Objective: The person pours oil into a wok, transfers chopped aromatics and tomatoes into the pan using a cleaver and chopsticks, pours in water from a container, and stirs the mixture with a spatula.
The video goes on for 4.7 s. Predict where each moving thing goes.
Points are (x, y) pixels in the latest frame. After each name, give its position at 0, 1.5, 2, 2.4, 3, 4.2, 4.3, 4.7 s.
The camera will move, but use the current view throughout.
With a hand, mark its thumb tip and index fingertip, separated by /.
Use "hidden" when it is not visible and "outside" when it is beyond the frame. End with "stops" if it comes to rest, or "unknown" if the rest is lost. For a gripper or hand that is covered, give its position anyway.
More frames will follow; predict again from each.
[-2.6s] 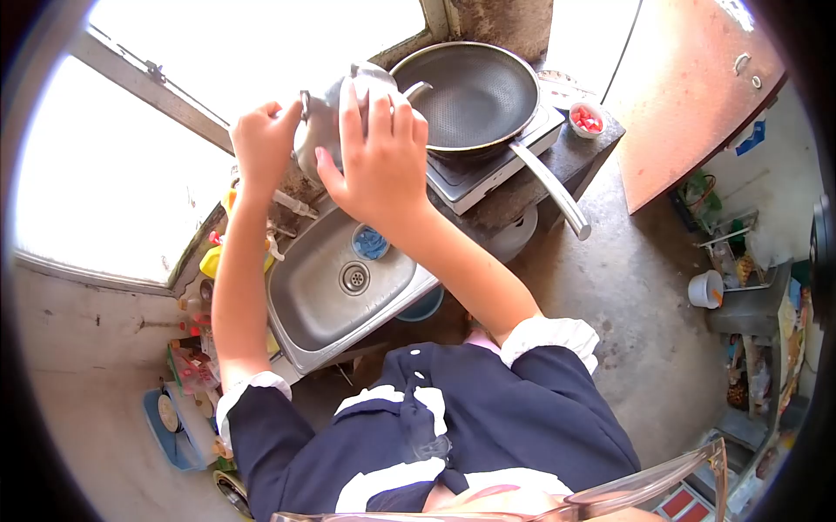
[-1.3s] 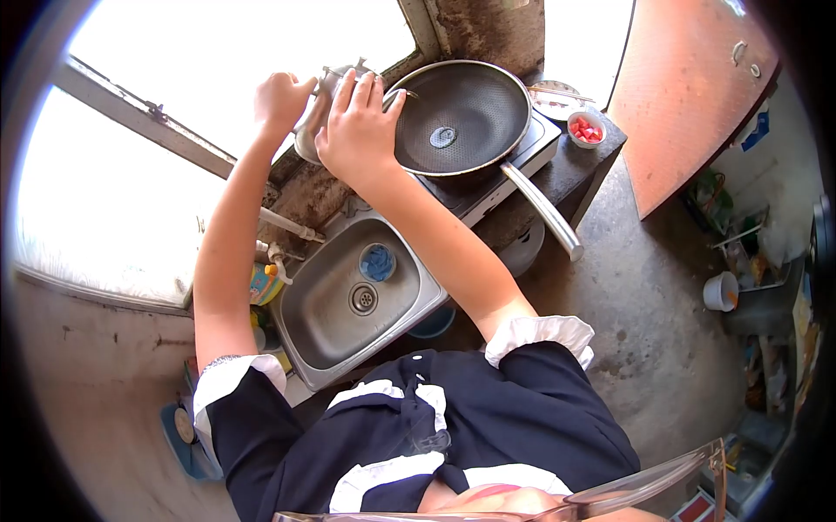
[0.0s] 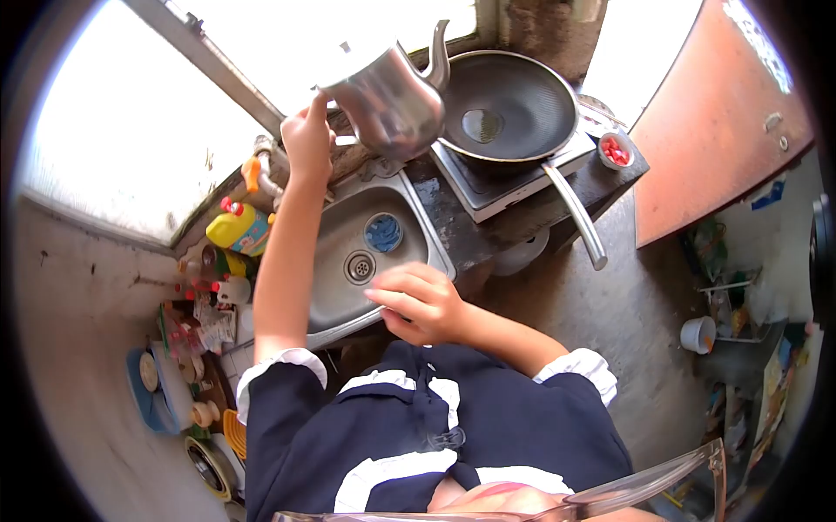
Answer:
steel oil pot with spout: (389, 104) (226, 328) (233, 324) (230, 326) (254, 327) stops
black wok with steel handle: (503, 107) (503, 107) (503, 107) (503, 107) (496, 107) (481, 106) stops
left hand: (323, 92)/(331, 107) (220, 347)/(226, 348) (224, 340)/(229, 341) (219, 352)/(220, 352) (518, 277)/(520, 266) (602, 218)/(576, 207) (603, 218)/(575, 206) (610, 216)/(577, 203)
right hand: (387, 307)/(374, 293) (312, 403)/(314, 400) (329, 384)/(331, 382) (578, 329)/(601, 325) (587, 226)/(574, 227) (571, 220)/(565, 220) (571, 218)/(566, 219) (578, 216)/(570, 216)

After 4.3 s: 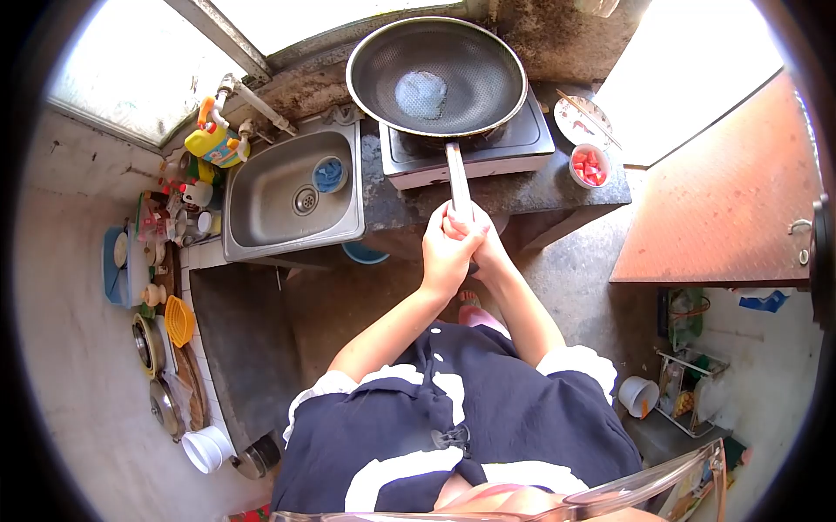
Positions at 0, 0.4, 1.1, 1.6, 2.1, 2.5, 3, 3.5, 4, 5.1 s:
black wok with steel handle: (436, 78) (439, 76) (442, 73) (435, 59) (418, 67) (426, 72) (433, 73) (432, 78) (442, 78) (442, 84)
left hand: (482, 226)/(460, 204) (488, 227)/(461, 201) (494, 205)/(485, 209) (507, 230)/(477, 198) (507, 236)/(461, 202) (512, 210)/(494, 207) (520, 251)/(491, 211) (518, 249)/(480, 214) (511, 250)/(485, 210) (503, 237)/(479, 203)
right hand: (446, 214)/(446, 213) (448, 213)/(448, 211) (461, 202)/(465, 208) (468, 215)/(469, 208) (456, 221)/(454, 217) (462, 200)/(460, 203) (478, 233)/(480, 220) (472, 230)/(475, 222) stops

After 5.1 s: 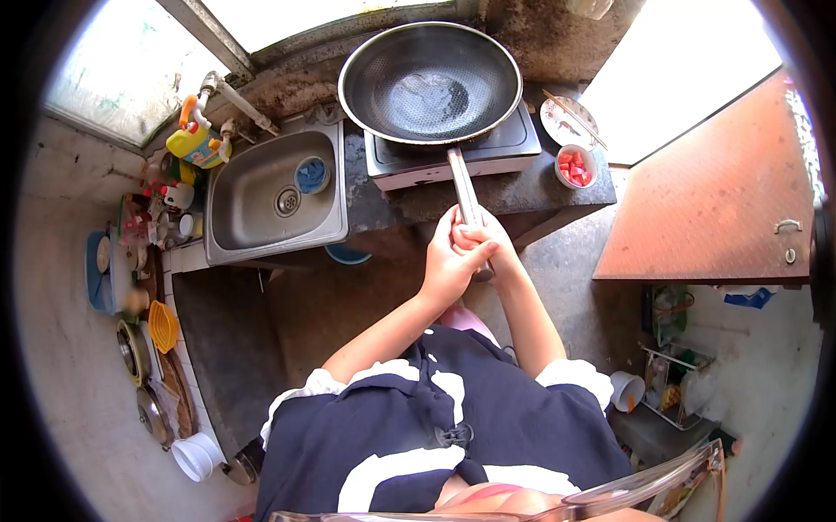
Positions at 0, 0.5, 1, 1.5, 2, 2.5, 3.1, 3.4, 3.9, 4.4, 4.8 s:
pair of wooden chopsticks: (575, 119) (575, 119) (575, 119) (575, 119) (575, 119) (575, 119) (582, 108) (577, 106) (577, 105) (603, 99) (678, 199)
left hand: (493, 242)/(467, 206) (477, 228)/(461, 202) (472, 238)/(467, 211) (468, 238)/(464, 210) (466, 238)/(464, 214) (426, 234)/(463, 223) (575, 184)/(565, 185) (571, 178)/(563, 179) (569, 180)/(561, 177) (568, 175)/(563, 182) (629, 225)/(628, 240)
right hand: (462, 228)/(462, 221) (466, 214)/(454, 219) (464, 220)/(455, 228) (463, 221)/(455, 231) (464, 220)/(455, 233) (597, 182)/(595, 191) (596, 133)/(595, 127) (589, 133)/(586, 123) (587, 130)/(586, 124) (612, 131)/(612, 131) (668, 232)/(670, 223)

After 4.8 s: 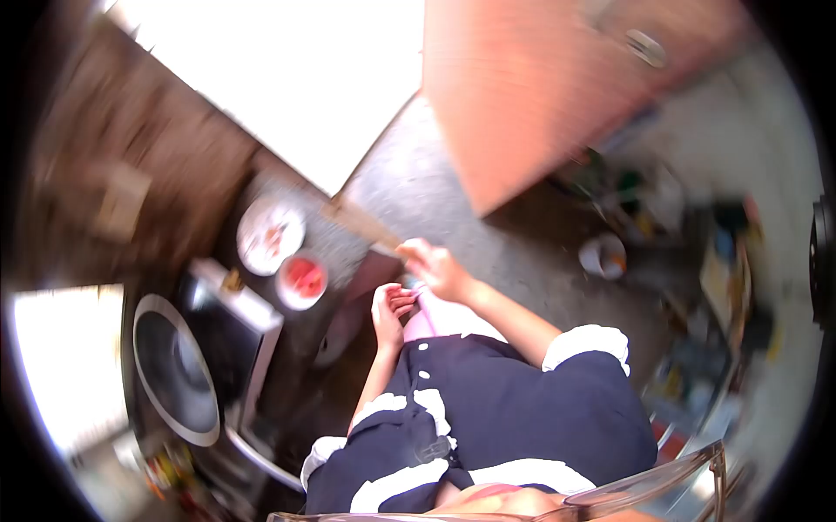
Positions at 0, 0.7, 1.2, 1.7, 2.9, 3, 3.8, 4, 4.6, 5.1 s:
pair of wooden chopsticks: (375, 228) (692, 364) (729, 322) (751, 301) (739, 297) (739, 298) (739, 303) (740, 303) (744, 304) (743, 298)
left hand: (378, 288)/(398, 286) (694, 375)/(688, 372) (729, 333)/(725, 340) (749, 306)/(751, 298) (740, 315)/(744, 302) (739, 315)/(744, 302) (740, 321)/(743, 307) (741, 321)/(743, 308) (744, 320)/(749, 309) (742, 314)/(746, 301)
right hand: (410, 262)/(403, 250) (683, 383)/(678, 380) (724, 351)/(722, 348) (741, 340)/(742, 343) (739, 327)/(740, 326) stops

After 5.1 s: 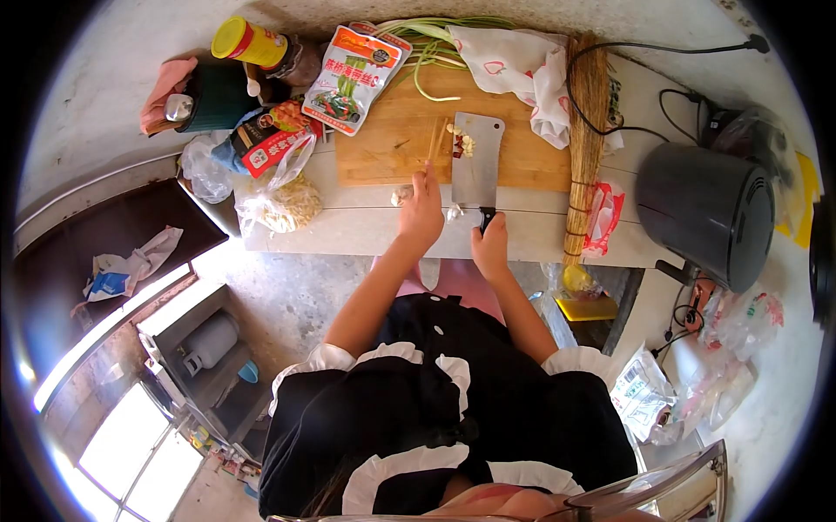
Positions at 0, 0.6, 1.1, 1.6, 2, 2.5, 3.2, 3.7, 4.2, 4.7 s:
pair of wooden chopsticks: (432, 151) (430, 157) (438, 158) (442, 159) (367, 187) (240, 310) (193, 393) (178, 413) (159, 420) (153, 408)
cleaver with black handle: (477, 164) (475, 163) (478, 164) (476, 163) (453, 165) (267, 240) (171, 334) (154, 359) (148, 356) (146, 351)
chopped garlic and chili: (461, 142) (460, 140) (463, 141) (463, 143) (431, 146) (234, 247) (163, 350) (152, 371) (145, 367) (142, 364)
left hand: (429, 206)/(424, 164) (431, 212)/(422, 171) (437, 214)/(430, 172) (436, 216)/(432, 173) (377, 233)/(351, 201) (245, 323)/(248, 310) (190, 390)/(193, 390) (176, 413)/(177, 412) (158, 419)/(158, 419) (151, 404)/(153, 405)
right hand: (480, 226)/(491, 219) (476, 224)/(491, 215) (480, 225)/(497, 215) (478, 225)/(490, 215) (472, 234)/(481, 217) (302, 293)/(303, 278) (179, 346)/(176, 339) (158, 362)/(156, 360) (151, 361)/(150, 358) (149, 360)/(147, 358)

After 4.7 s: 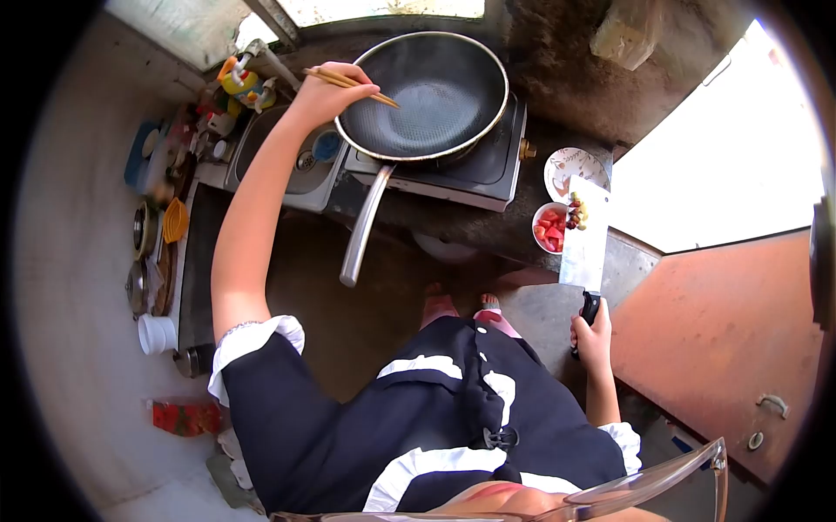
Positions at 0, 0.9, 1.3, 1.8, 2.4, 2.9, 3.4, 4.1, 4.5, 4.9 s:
pair of wooden chopsticks: (350, 86) (378, 87) (374, 86) (349, 72) (302, 144) (367, 157) (316, 123) (174, 342) (236, 428) (245, 373)
cleaver with black handle: (585, 240) (579, 259) (577, 257) (573, 241) (530, 172) (465, 135) (440, 137) (485, 237) (455, 382) (439, 373)
chopped garlic and chili: (576, 211) (584, 226) (580, 223) (574, 213) (521, 139) (469, 108) (403, 117) stops
left hand: (375, 89)/(367, 89) (388, 91)/(383, 90) (387, 91)/(383, 89) (368, 74)/(364, 72) (317, 127)/(318, 122) (385, 152)/(387, 140) (330, 113)/(329, 102) (167, 331)/(162, 310) (234, 429)/(229, 414) (253, 376)/(254, 357)
right hand: (576, 319)/(583, 310) (550, 322)/(561, 317) (551, 321)/(561, 318) (550, 317)/(559, 312) (538, 267)/(545, 251) (489, 221)/(502, 215) (463, 210)/(472, 203) (550, 311)/(555, 312) (505, 454)/(516, 436) (467, 435)/(477, 420)

